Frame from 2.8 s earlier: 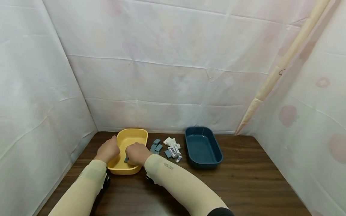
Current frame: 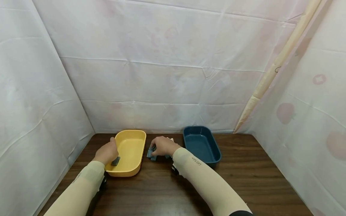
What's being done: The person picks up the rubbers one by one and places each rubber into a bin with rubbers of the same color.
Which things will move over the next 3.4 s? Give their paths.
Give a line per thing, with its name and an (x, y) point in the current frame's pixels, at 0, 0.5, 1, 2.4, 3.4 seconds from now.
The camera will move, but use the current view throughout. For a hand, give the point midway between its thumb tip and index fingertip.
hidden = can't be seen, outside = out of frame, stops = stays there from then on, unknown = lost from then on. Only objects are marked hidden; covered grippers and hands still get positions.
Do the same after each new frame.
gray-blue rubber: hidden hidden (152, 154) (124, 160) hidden
right hand: (149, 154) (149, 158) (148, 156) (124, 164) unknown

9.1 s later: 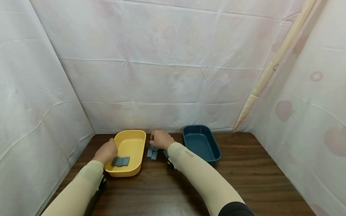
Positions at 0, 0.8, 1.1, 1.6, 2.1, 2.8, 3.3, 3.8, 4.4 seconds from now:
gray-blue rubber: (151, 148) (151, 147) (151, 147) (151, 144) (145, 133) hidden hidden hidden (130, 163)
right hand: (148, 142) (149, 148) (149, 149) (150, 146) (141, 138) (132, 159) (129, 163) (127, 163) (126, 162)

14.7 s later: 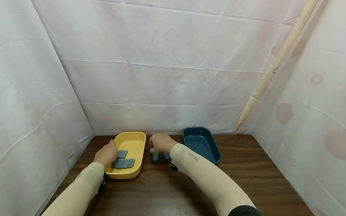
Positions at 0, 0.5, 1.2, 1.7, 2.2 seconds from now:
gray-blue rubber: (156, 157) (155, 157) (154, 157) (147, 145) (132, 147)
right hand: (150, 151) (156, 160) (155, 159) (147, 149) (132, 151)

